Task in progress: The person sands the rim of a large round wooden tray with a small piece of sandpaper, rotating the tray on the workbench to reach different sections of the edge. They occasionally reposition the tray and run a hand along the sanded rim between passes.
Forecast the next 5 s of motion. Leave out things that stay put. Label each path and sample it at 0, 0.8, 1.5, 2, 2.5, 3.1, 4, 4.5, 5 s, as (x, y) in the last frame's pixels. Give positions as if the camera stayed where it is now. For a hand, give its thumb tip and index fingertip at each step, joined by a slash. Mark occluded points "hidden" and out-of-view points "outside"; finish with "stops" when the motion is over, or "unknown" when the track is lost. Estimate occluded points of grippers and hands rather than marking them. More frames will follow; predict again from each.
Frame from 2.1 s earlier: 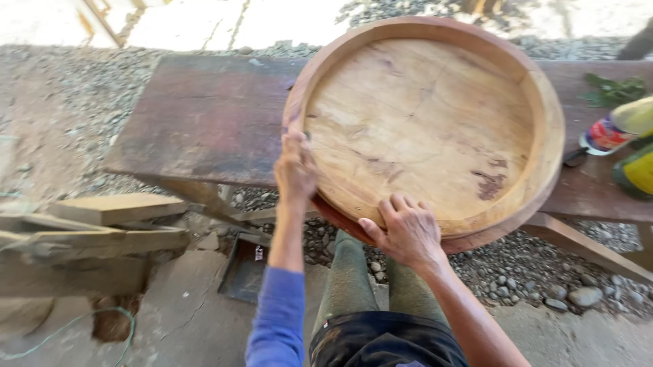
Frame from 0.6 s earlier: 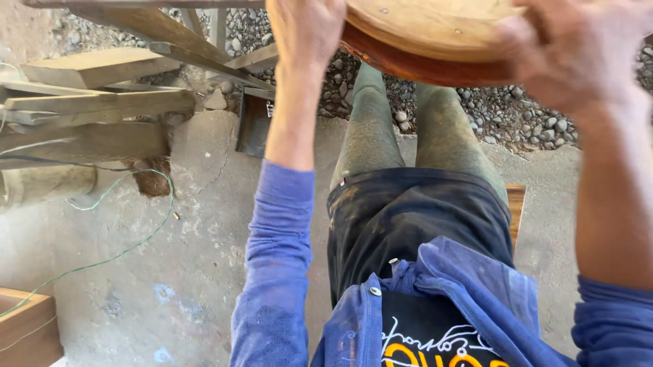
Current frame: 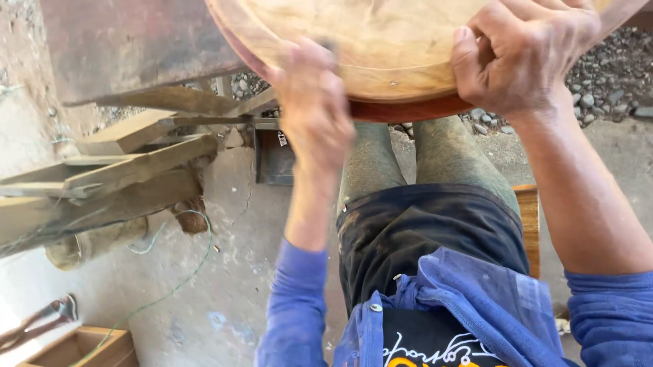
large round wooden tray: (408, 20) outside outside outside outside outside outside outside outside
small dark piece of sandpaper: (323, 49) (256, 13) (320, 64) (322, 58) (253, 30) outside (303, 57) (380, 69) (433, 70)
left hand: (328, 76)/(312, 43) (264, 27)/(254, 2) (325, 89)/(321, 58) (327, 85)/(321, 53) (269, 52)/(252, 27) (243, 0)/outside (305, 78)/(302, 43) (375, 97)/(387, 58) (417, 106)/(450, 67)
right hand: (487, 33)/(490, 48) (472, 34)/(480, 47) (473, 26)/(483, 45) (460, 27)/(476, 42) (337, 95)/(368, 55) (289, 84)/(323, 49) (347, 103)/(368, 42) outside outside

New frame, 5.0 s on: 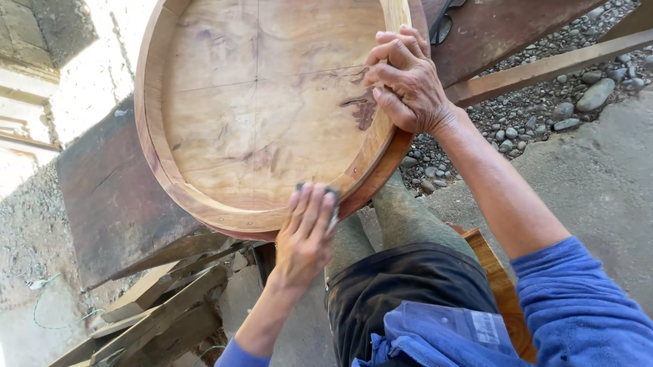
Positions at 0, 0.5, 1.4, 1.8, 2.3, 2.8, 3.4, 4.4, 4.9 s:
small dark piece of sandpaper: (323, 196) (333, 199) (264, 207) (323, 185) (328, 138) (308, 100) (345, 142) (362, 133) (396, 65)
left hand: (328, 219)/(328, 193) (333, 224)/(341, 197) (261, 223)/(266, 209) (320, 196)/(321, 183) (330, 159)/(336, 141) (315, 123)/(319, 102) (352, 155)/(363, 139) (381, 156)/(371, 128) (411, 92)/(402, 64)
right hand: (376, 92)/(373, 84) (379, 84)/(381, 83) (402, 76)/(403, 83) (404, 81)/(400, 81) (388, 78)/(388, 83) (386, 77)/(386, 82) (386, 75)/(387, 82) (424, 73)/(435, 61) (411, 93)/(425, 69)

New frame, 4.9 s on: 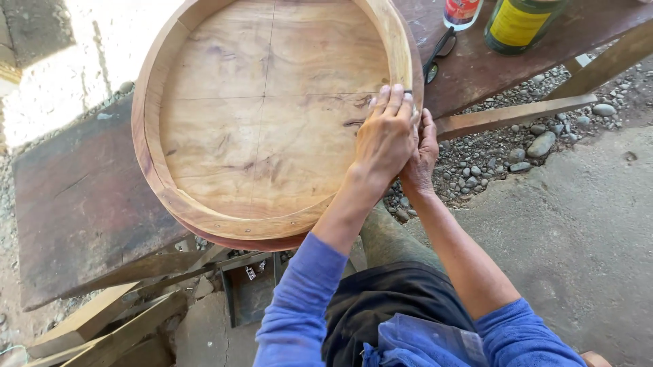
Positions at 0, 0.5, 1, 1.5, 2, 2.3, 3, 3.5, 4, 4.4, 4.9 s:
large round wooden tray: (273, 104) (276, 106) (271, 108) (262, 123) (262, 122) (262, 126) (265, 121) (267, 116) (268, 125) (271, 123) (266, 121)
small dark piece of sandpaper: (399, 97) (398, 95) (394, 110) (388, 119) (372, 164) (378, 163) (375, 164) (363, 222) (370, 224) (365, 226) (372, 226)
left hand: (410, 121)/(404, 97) (413, 117)/(405, 95) (403, 132)/(397, 110) (399, 138)/(393, 115) (382, 185)/(380, 157) (383, 184)/(382, 155) (384, 185)/(380, 157) (368, 237)/(371, 217) (367, 244)/(370, 221) (364, 252)/(367, 229) (363, 248)/(371, 222)
right hand: (407, 123)/(419, 104) (403, 122)/(418, 101) (415, 98)/(406, 105) (402, 141)/(396, 144) (401, 93)/(401, 113) (402, 109)/(400, 129) (397, 138)/(394, 148) (404, 135)/(400, 148) (392, 107)/(398, 95) (385, 124)/(373, 121) (379, 120)/(375, 123)

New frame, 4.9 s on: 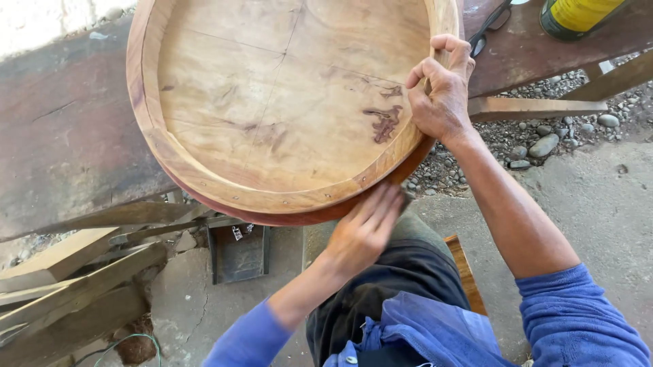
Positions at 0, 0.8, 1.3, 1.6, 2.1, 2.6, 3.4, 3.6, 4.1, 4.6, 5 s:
large round wooden tray: (294, 69) (297, 74) (304, 60) (304, 57) (305, 76) (285, 65) (346, 51) (346, 49) (306, 59) stops
small dark piece of sandpaper: (398, 199) (439, 157) (228, 209) (200, 177) (238, 183) (263, 207) (224, 100) (302, 154) (218, 127) (389, 156) (354, 177)
left hand: (385, 220)/(398, 194) (430, 189)/(437, 162) (216, 227)/(228, 209) (199, 192)/(182, 175) (241, 202)/(234, 182) (274, 222)/(270, 206) (221, 105)/(226, 102) (287, 156)/(296, 147) (211, 122)/(219, 125) (392, 167)/(394, 145) (362, 196)/(373, 175)
right hand: (419, 87)/(414, 90) (420, 87)/(417, 90) (436, 86)/(429, 89) (435, 84)/(430, 89) (439, 39)/(442, 14) (429, 10)/outside (508, 106)/(522, 87) (527, 98)/(515, 90) (451, 133)/(435, 119) (438, 162)/(422, 143) (491, 166)/(472, 158)

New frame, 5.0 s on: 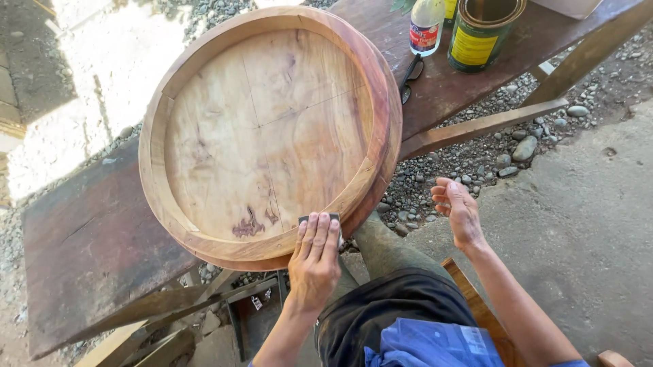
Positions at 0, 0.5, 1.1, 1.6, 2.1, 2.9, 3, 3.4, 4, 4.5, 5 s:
small dark piece of sandpaper: (319, 221) (341, 215) (355, 228) (344, 238) hidden hidden hidden hidden hidden hidden (386, 186)
left hand: (331, 236)/(334, 217) (348, 241)/(355, 217) (360, 244)/(364, 225) (347, 258)/(354, 236) (324, 269)/(330, 250) (382, 232)/(381, 210) (368, 237)/(371, 219) (391, 225)/(391, 202) (377, 227)/(383, 207) (381, 219)/(384, 197) (384, 206)/(388, 186)
right hand: (451, 185)/(435, 181) (441, 166)/(424, 164) (467, 195)/(449, 196) (374, 129)/(370, 107) (377, 128)/(374, 137) (377, 124)/(376, 133) (378, 122)/(376, 132) (374, 125)/(373, 133) (374, 126)/(369, 130) (367, 125)/(363, 122) (401, 216)/(395, 208)

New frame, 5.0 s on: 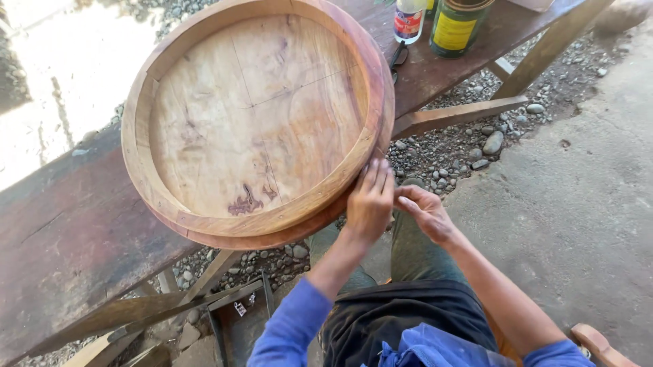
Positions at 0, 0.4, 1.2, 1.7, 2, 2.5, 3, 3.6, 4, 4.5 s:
large round wooden tray: (255, 114) (255, 114) (264, 109) (264, 110) (262, 109) (266, 109) (266, 101) (260, 106) (260, 109) (259, 112)
small dark piece of sandpaper: (386, 168) (397, 165) (398, 109) (388, 107) (388, 126) (389, 126) (388, 114) (388, 99) (380, 61) hidden
left hand: (385, 187)/(387, 168) (376, 158)/(391, 152) (314, 174)/(300, 170) (316, 175)/(305, 171) (319, 174)/(311, 170) (328, 171)/(322, 173) (328, 172)/(320, 170) (326, 177)/(318, 173) (328, 176)/(321, 173) (334, 178)/(325, 174)
right hand: (399, 199)/(392, 194) (407, 179)/(400, 156) (387, 126)/(385, 113) (390, 118)/(389, 102) (390, 144)/(390, 125) (395, 140)/(393, 121) (401, 118)/(399, 101) (395, 100)/(393, 86) (384, 69)/(381, 58) (387, 69)/(385, 57)

